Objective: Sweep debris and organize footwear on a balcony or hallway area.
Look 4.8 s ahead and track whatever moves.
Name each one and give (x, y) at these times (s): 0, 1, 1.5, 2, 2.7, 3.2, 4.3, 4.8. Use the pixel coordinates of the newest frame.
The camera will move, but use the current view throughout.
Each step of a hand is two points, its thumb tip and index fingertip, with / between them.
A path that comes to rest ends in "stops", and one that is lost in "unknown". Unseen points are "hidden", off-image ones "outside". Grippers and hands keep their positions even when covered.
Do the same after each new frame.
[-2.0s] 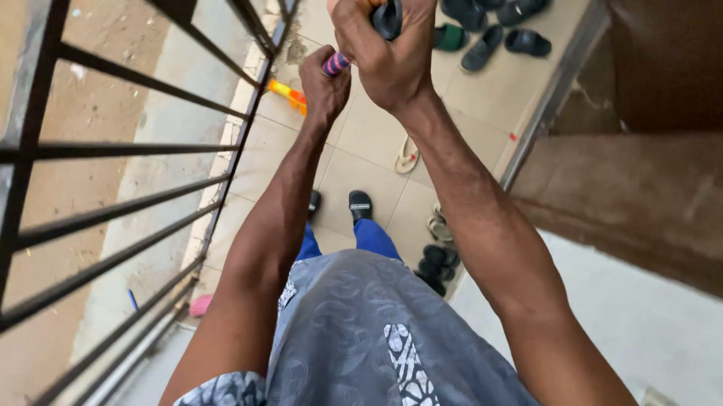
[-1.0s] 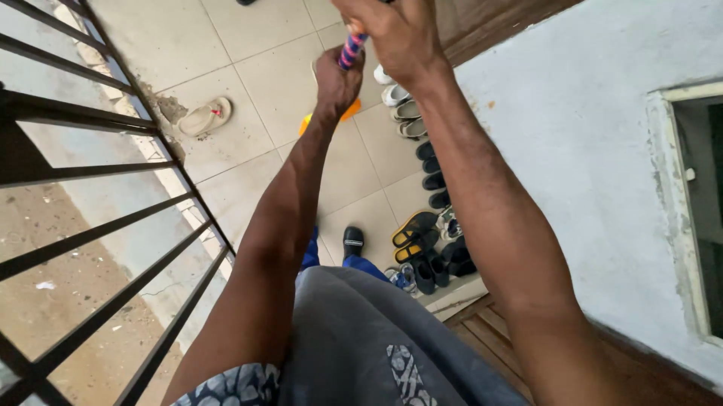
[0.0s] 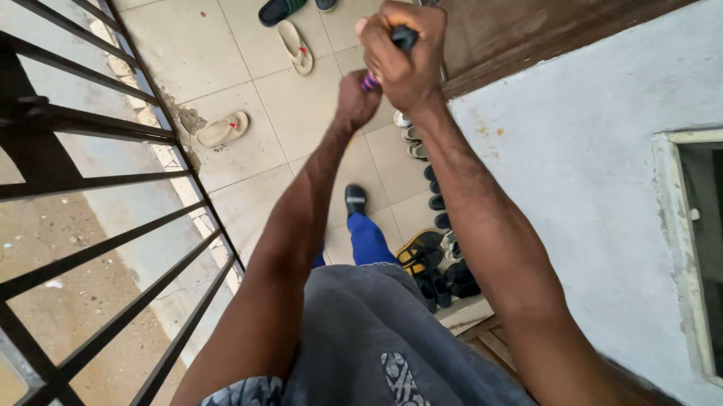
broom with striped handle and yellow-orange head: (369, 81) outside outside outside outside outside outside outside
left hand: (381, 81)/(377, 88) outside outside outside outside outside outside outside
right hand: (363, 22)/(391, 56) outside outside outside outside outside outside outside

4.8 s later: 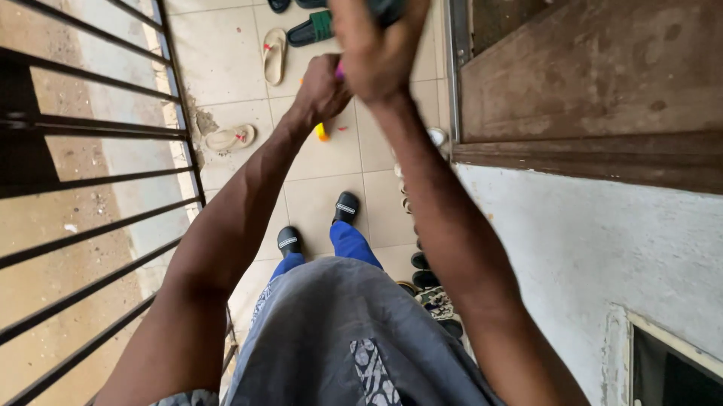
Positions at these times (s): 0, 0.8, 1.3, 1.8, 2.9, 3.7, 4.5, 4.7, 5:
broom with striped handle and yellow-orange head: (339, 74) (302, 86) (424, 4) (367, 47) outside outside outside outside outside
left hand: (359, 82)/(354, 77) (319, 94)/(315, 97) (441, 41)/(434, 31) (378, 58)/(371, 61) outside outside outside outside outside
right hand: outside/(350, 25) (318, 4)/(334, 37) outside outside/(429, 5) outside outside outside outside outside

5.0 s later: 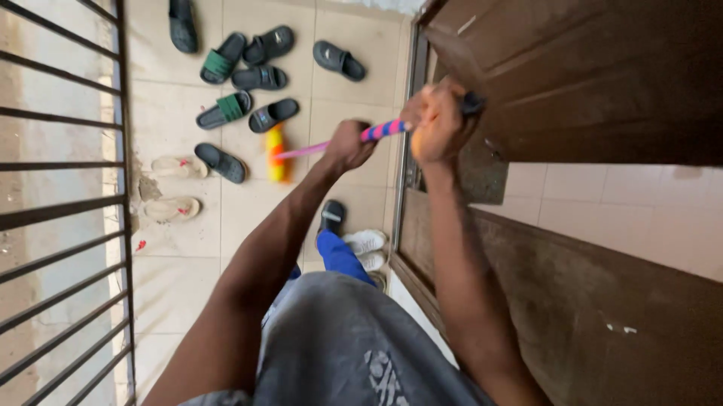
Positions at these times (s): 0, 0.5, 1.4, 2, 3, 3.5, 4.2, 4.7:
broom with striped handle and yellow-orange head: (368, 134) (403, 112) (336, 93) (493, 46) outside outside outside outside
left hand: (376, 139)/(371, 141) (413, 114)/(409, 113) (341, 99)/(335, 105) (486, 72)/(469, 82) outside outside outside outside
right hand: (436, 88)/(442, 113) (519, 51)/(525, 97) (407, 29)/(418, 57) outside outside outside outside outside

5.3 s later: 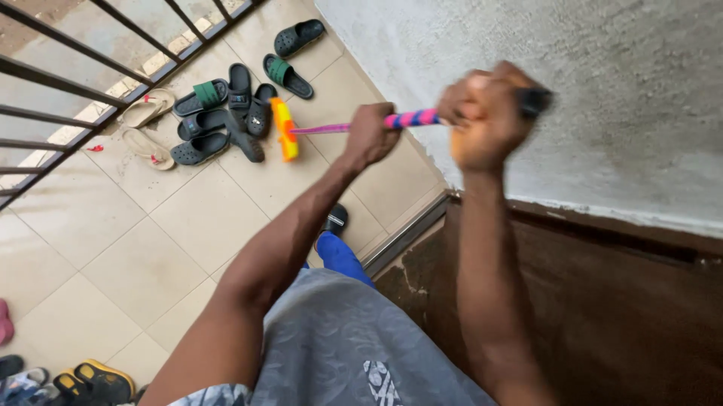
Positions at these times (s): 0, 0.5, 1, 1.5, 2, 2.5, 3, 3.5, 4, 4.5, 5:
broom with striped handle and yellow-orange head: (391, 122) (405, 52) outside outside outside (216, 16) (148, 108) (18, 137) (23, 112) outside outside
left hand: (396, 125)/(391, 125) (422, 60)/(417, 62) outside outside outside (237, 26)/(238, 30) (173, 93)/(181, 101) (73, 126)/(78, 129) (83, 92)/(83, 96) (45, 80)/(45, 84) (6, 129)/outside
right hand: (484, 81)/(496, 108) outside/(439, 20) outside outside outside outside (55, 29)/(88, 36) outside outside outside outside

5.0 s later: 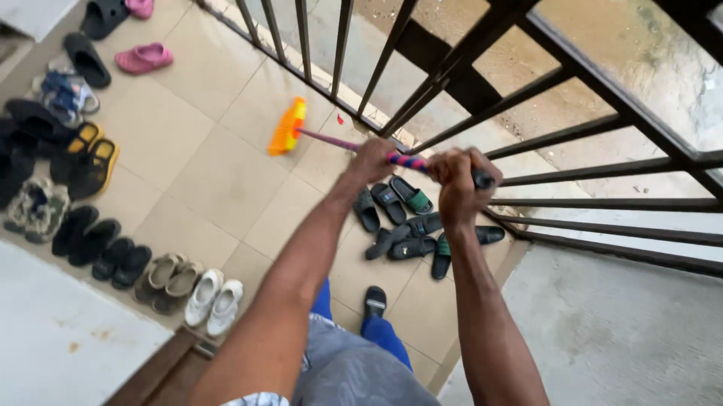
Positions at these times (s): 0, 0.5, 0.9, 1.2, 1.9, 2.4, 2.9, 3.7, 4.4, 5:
broom with striped handle and yellow-orange head: (395, 159) (446, 152) (415, 136) (437, 140) (387, 151) (365, 155) (365, 150) (343, 167) (332, 185) (331, 196)
plain dark clog: (366, 211) (366, 211) (366, 211) (366, 211) (366, 211) (366, 211) (366, 211) (366, 211) (366, 211) (372, 197)
left hand: (391, 162)/(391, 158) (453, 171)/(448, 167) (421, 151)/(417, 149) (444, 156)/(437, 152) unknown
right hand: (457, 154)/(451, 175) (572, 137)/(558, 171) (499, 111)/(494, 137) (529, 101)/(529, 136) (429, 226)/(429, 224) (395, 213)/(398, 210) (377, 197)/(380, 196) (369, 208)/(387, 198) (372, 205)/(389, 202) (386, 200)/(388, 197)

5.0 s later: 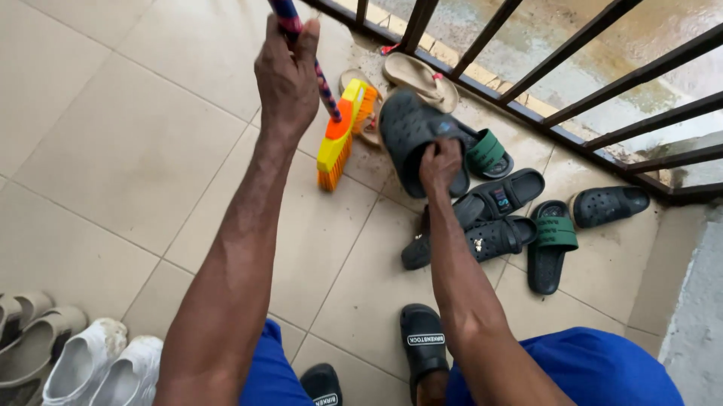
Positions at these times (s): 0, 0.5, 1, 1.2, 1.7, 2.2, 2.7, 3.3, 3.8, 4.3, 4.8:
broom with striped handle and yellow-orange head: (316, 73) (322, 93) (336, 117) (337, 118) (326, 89) (324, 60) (330, 63) (349, 65) (348, 63) (494, 114) (638, 221)
plain dark clog: (407, 138) (401, 148) (354, 218) (254, 230) (125, 277) (125, 277) (125, 277) (125, 277) (125, 277) hidden hidden
black slide with colored lettering: (450, 141) (445, 158) (405, 216) (343, 241) (171, 247) (171, 247) (171, 247) (171, 247) (171, 247) (171, 247) hidden
black clog with metal charm: (497, 238) (497, 238) (497, 238) (497, 238) (497, 238) (497, 238) (476, 240) (449, 235) (409, 236) (525, 217) (600, 341)
black clog with metal charm: (425, 246) (425, 246) (425, 246) (425, 246) (425, 246) (418, 220) (436, 197) (436, 197) (410, 189) (545, 175) (692, 311)
left hand: (314, 24)/(301, 33) (316, 20)/(304, 22) (325, 23)/(317, 31) (330, 29)/(324, 33) (313, 40)/(312, 52) (317, 11)/(313, 21) (315, 7)/(308, 5) (339, 12)/(334, 10) (341, 24)/(340, 26) (527, 68)/(501, 67) (693, 194)/(651, 180)
right hand: (433, 145)/(436, 140) (422, 155)/(427, 152) (377, 209)/(381, 204) (291, 237)/(299, 226) (362, 211)/(365, 199) (405, 223)/(424, 224) (484, 228)/(509, 211) (457, 219)/(465, 201) (414, 215)/(425, 196) (509, 175)/(527, 168) (606, 298)/(621, 299)

